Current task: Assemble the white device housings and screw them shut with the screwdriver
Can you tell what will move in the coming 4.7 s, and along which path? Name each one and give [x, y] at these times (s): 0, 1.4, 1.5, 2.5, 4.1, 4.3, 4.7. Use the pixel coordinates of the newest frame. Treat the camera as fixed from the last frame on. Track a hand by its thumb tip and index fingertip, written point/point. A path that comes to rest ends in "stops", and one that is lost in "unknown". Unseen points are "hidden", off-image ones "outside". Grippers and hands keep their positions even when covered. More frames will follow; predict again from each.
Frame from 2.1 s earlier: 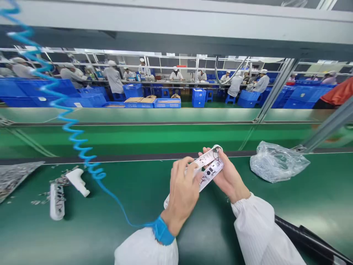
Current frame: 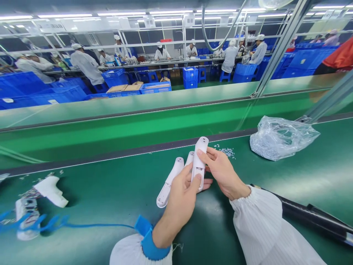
white two-part device housing: [199, 163] [203, 163] [203, 163] [192, 167] [197, 171] stops
black electric screwdriver: [309, 216] [309, 216] [309, 216] [309, 216] [347, 245] outside [301, 171]
left hand: [207, 173]/[201, 159] [204, 174]/[208, 162] [203, 172]/[208, 162] [194, 166]/[198, 181] [307, 242]/[284, 224] [267, 218]/[262, 202] [201, 170]/[202, 161]
right hand: [198, 150]/[196, 150] [200, 150]/[203, 149] [200, 150]/[203, 149] [206, 145]/[190, 152] outside/[328, 219] outside [288, 161]/[298, 159]

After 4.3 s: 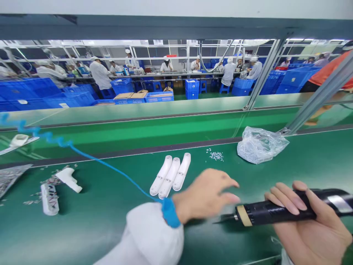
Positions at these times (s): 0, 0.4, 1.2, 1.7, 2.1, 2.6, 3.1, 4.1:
white two-part device housing: [182, 172] [182, 172] [182, 172] [182, 172] [195, 173] [202, 180] stops
black electric screwdriver: [292, 208] [256, 166] [243, 164] [237, 166] [237, 167] [213, 165] [202, 160] [210, 161]
left hand: [235, 198]/[235, 189] [192, 168]/[194, 161] [204, 174]/[206, 174] [206, 177]/[203, 178] [196, 159]/[200, 151] [201, 163]/[202, 160] stops
right hand: [305, 191]/[303, 191] [251, 157]/[258, 157] [257, 154]/[264, 153] [253, 155]/[261, 155] [251, 155]/[259, 156] [221, 159]/[228, 158] [205, 156]/[214, 154] [214, 155]/[222, 153]

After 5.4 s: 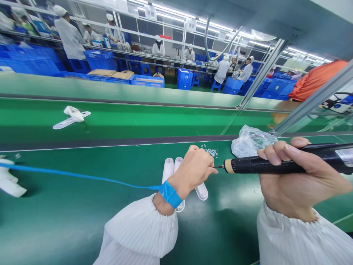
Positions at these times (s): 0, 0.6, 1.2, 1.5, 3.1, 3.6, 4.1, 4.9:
white two-part device housing: [200, 187] [200, 187] [197, 180] [198, 181] [203, 180] stops
black electric screwdriver: [292, 161] [288, 162] [283, 166] [261, 168] [273, 184] [280, 162] [263, 154] [291, 170]
open white housing with circuit board: [73, 117] [73, 117] [73, 117] [73, 117] [136, 113] hidden hidden [99, 183]
left hand: [218, 172]/[210, 172] [218, 173]/[207, 173] [200, 164]/[200, 152] [200, 166]/[199, 157] [152, 114]/[145, 111] unknown
right hand: [292, 149]/[299, 149] [289, 150]/[297, 149] [274, 153]/[284, 154] [240, 161]/[247, 159] [272, 166]/[277, 167] [270, 151]/[277, 152] [254, 146]/[261, 146] [283, 160]/[289, 158]

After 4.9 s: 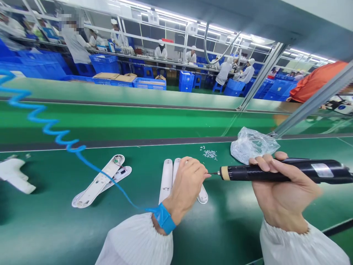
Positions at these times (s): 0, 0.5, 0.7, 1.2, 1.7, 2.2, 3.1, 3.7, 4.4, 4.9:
white two-part device housing: [201, 191] [197, 185] [197, 186] [197, 187] [192, 170] [192, 170] [198, 184] [199, 187] [193, 160] [170, 120]
black electric screwdriver: [284, 172] [293, 190] [286, 208] [274, 206] [291, 199] [292, 201] [267, 207] [265, 196] [271, 170] [265, 166]
left hand: [211, 172]/[208, 177] [200, 173]/[196, 159] [200, 175]/[196, 159] [200, 176]/[198, 161] [217, 193]/[216, 199] [214, 192]/[216, 190] [201, 180]/[198, 163] [201, 182]/[198, 163] [187, 165]/[186, 168] [169, 128]/[166, 125]
right hand: [277, 162]/[283, 160] [285, 179]/[295, 177] [270, 199]/[282, 194] [259, 199]/[271, 194] [292, 189]/[308, 188] [291, 190]/[306, 189] [242, 196]/[254, 194] [244, 192]/[255, 190] [259, 161]/[266, 161] [252, 159]/[259, 158]

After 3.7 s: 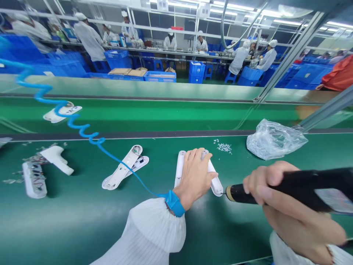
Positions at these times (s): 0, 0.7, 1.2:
white two-part device housing: [213, 178] [208, 152] [182, 112]
black electric screwdriver: [298, 191] [299, 165] [292, 161]
left hand: [215, 173]/[212, 155] [201, 156]/[199, 159] [182, 120]/[178, 117]
right hand: [271, 185]/[284, 185] [284, 155]/[292, 155] [275, 152]/[284, 152]

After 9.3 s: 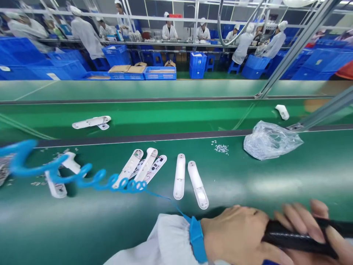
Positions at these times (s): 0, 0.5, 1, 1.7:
black electric screwdriver: [301, 236] [288, 198] [295, 198] [293, 198]
left hand: [294, 257]/[266, 230] [206, 175]/[211, 173] [219, 185]/[222, 188] [215, 190]/[217, 192]
right hand: [326, 225]/[311, 214] [279, 190]/[293, 190] [305, 188]/[311, 184] [299, 184]/[291, 181]

